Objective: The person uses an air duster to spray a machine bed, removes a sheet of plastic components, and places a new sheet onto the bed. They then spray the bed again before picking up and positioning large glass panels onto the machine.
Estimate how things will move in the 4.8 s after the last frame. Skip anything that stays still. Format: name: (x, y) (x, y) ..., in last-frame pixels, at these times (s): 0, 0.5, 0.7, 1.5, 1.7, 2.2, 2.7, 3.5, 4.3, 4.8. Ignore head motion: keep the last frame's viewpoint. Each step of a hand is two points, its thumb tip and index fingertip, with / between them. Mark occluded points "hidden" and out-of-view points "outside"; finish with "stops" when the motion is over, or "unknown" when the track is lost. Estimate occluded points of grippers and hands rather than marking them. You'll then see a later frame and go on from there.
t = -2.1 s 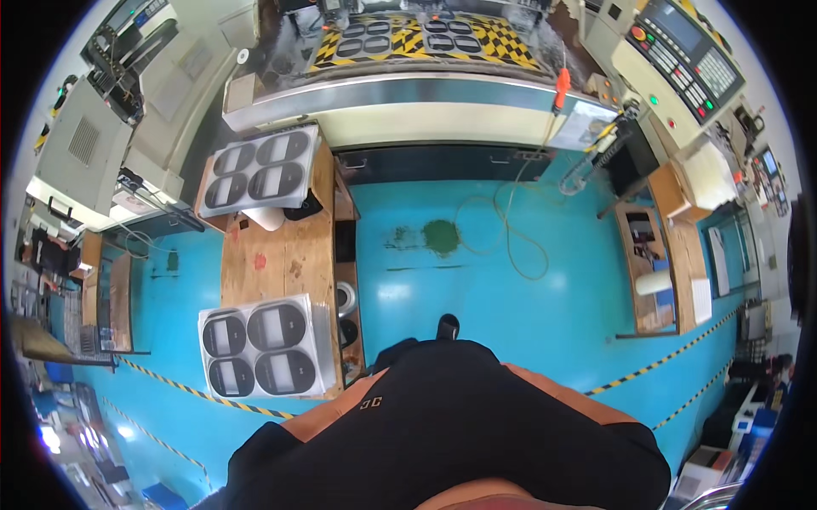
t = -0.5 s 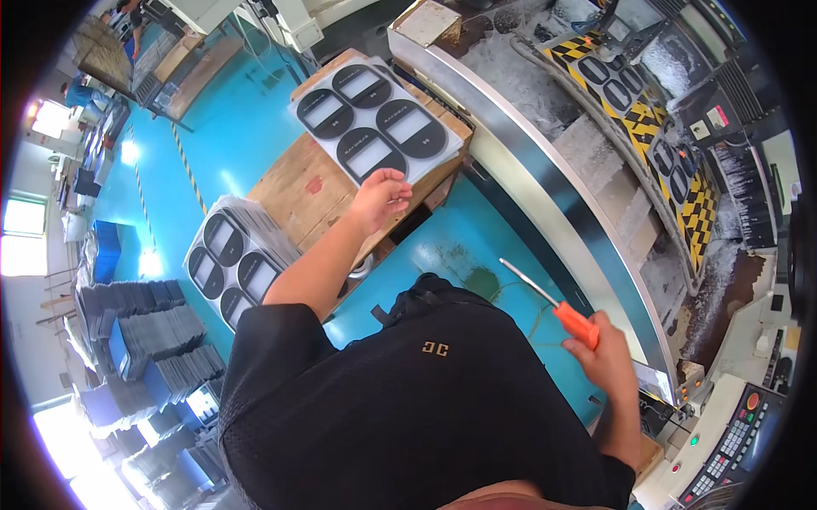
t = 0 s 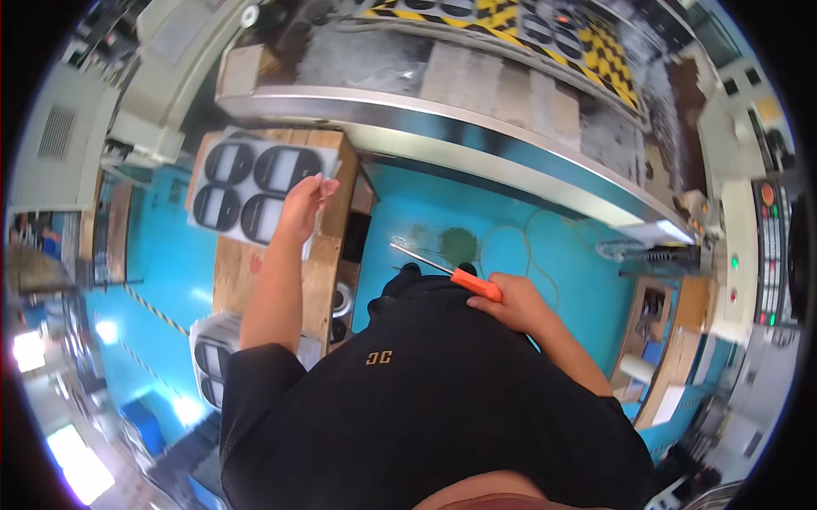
orange air duster gun: (474, 284) (612, 292) (509, 310) (460, 282) (535, 181) (437, 13) (508, 47) (583, 146) (585, 80) (531, 180)
left hand: (319, 176)/(322, 186) (323, 188)/(327, 178) (318, 188)/(320, 175) (274, 209)/(272, 198) (288, 212)/(268, 192) (301, 222)/(273, 196) unknown
right hand: (474, 301)/(488, 293) (597, 304)/(591, 296) (503, 331)/(516, 321) (463, 307)/(484, 294) (532, 211)/(534, 199) (449, 32)/(475, 23) (535, 68)/(550, 58) (584, 159)/(602, 155) (581, 83)/(595, 91) (548, 165)/(561, 148)

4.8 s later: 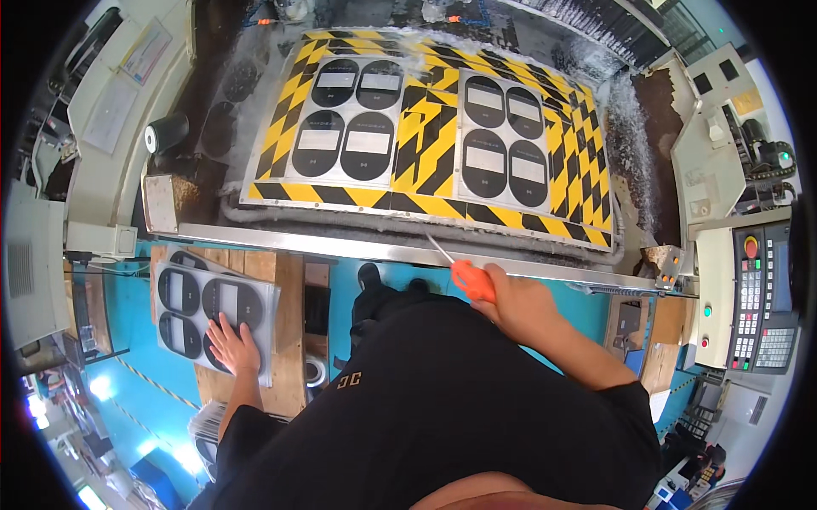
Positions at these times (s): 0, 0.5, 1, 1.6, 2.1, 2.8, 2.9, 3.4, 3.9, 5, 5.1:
orange air duster gun: (472, 280) (441, 212) (402, 120) (385, 181) (507, 169) (541, 271) (476, 260) (603, 278) (623, 276) stops
clear sheet with four black oval panels: (506, 138) (506, 138) (506, 138) (506, 138) (506, 138) (506, 138) (506, 138) (506, 138) (506, 137) (351, 103) (349, 107)
right hand: (481, 295)/(499, 264) (451, 233)/(458, 206) (399, 141)/(412, 135) (395, 200)/(413, 178) (506, 186)/(527, 187) (530, 290)/(537, 284) (474, 279)/(491, 269) (626, 218)/(638, 207) (533, 187)/(546, 187) (409, 134)/(403, 127) (404, 136)/(399, 129)

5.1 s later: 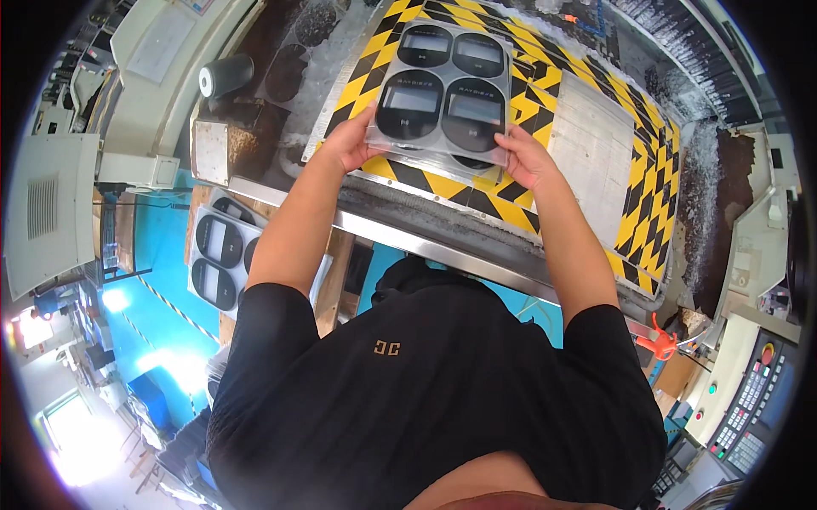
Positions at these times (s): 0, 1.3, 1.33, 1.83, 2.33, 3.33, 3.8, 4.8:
clear sheet with four black oval panels: (446, 83) (244, 408) (242, 401) (251, 414) stops
left hand: (374, 107)/(390, 121) (269, 463)/(260, 450) (273, 462)/(263, 452) (290, 448)/(283, 441) (294, 445)/(292, 441) (296, 443)/(299, 448) (297, 442)/(302, 448) (149, 461)/(134, 459)
right hand: (501, 133)/(496, 122) (679, 257)/(692, 269) (661, 250)/(674, 260) (650, 213)/(654, 210) (634, 188)/(649, 168) (648, 210)/(665, 205) (645, 214)/(665, 198) (632, 204)/(626, 189)

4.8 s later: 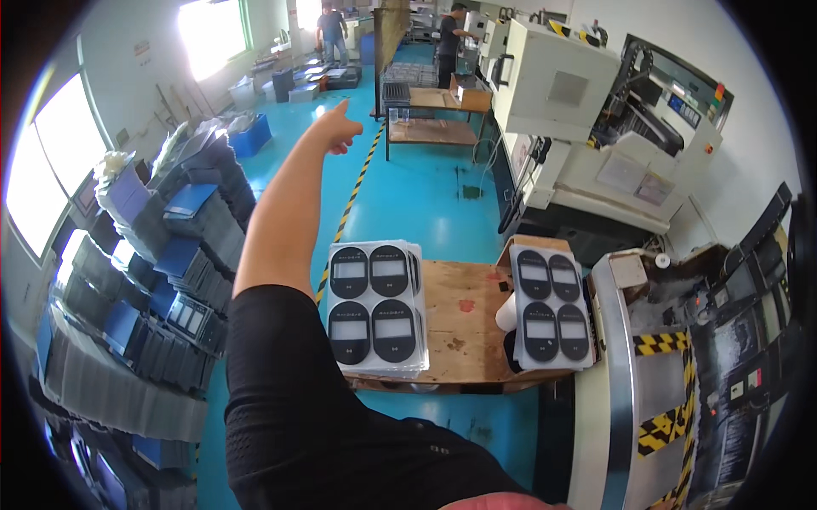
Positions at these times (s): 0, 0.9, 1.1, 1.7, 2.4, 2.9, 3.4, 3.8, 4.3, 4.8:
orange air duster gun: hidden (493, 440) (492, 433) (530, 454) (585, 482) (624, 377) (556, 297) (601, 329) (604, 344) (565, 456)
left hand: (359, 136)/(345, 108) (475, 441)/(500, 433) (472, 434)/(505, 420) (453, 308)/(454, 300) (508, 352)/(510, 349) (479, 364)/(482, 356) (463, 399)/(467, 389) (444, 395)/(449, 384) (472, 381)/(476, 373) (504, 339)/(504, 338)
right hand: (679, 477)/(673, 479) (577, 492)/(571, 493) (535, 478)/(532, 495) (521, 462)/(535, 459) (569, 493)/(569, 492) (620, 391)/(635, 391) (552, 308)/(559, 311) (604, 342)/(613, 339) (614, 354)/(628, 351) (559, 462)/(563, 467)

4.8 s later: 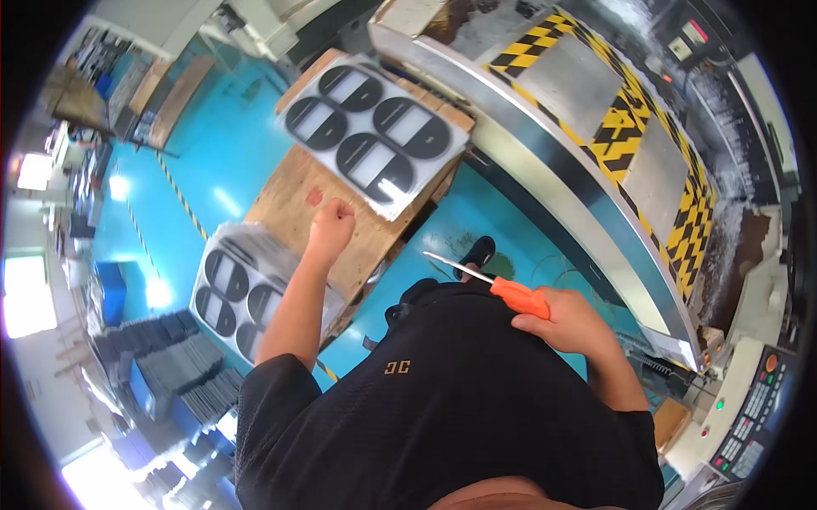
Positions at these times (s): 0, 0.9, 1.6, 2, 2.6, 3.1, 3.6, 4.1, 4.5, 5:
orange air duster gun: (518, 297) (604, 124) (629, 145) (666, 202) (652, 229) (648, 142) (673, 210) (695, 204) (627, 183) (585, 127)
right hand: (514, 320)/(532, 304) (603, 133)/(619, 155) (633, 157)/(645, 170) (666, 215)/(677, 228) (651, 236)/(661, 240) (646, 149)/(651, 156) (669, 219)/(676, 226) (687, 204)/(691, 223) (622, 196)/(631, 201) (586, 137)/(593, 144)

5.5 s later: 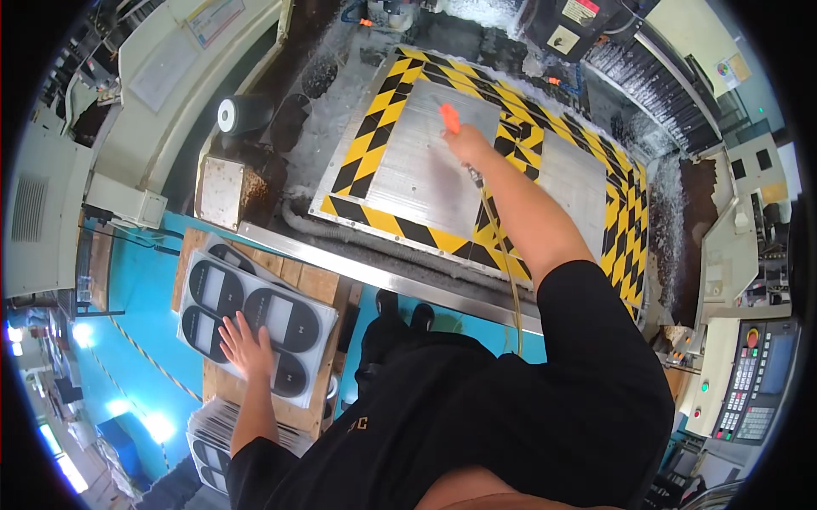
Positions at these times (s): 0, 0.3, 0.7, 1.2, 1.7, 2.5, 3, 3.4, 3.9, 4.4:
orange air duster gun: (449, 119) (511, 148) (537, 190) (457, 127) (523, 173) (618, 301) (515, 245) (486, 152) (576, 271) (617, 366)
right hand: (441, 131)/(454, 144) (501, 157)/(507, 172) (526, 198)/(528, 214) (453, 138)/(464, 148) (515, 188)/(527, 198) (603, 314)/(610, 314) (532, 225)/(541, 227) (485, 162)/(492, 171) (571, 281)/(569, 283) (454, 348)/(461, 333)

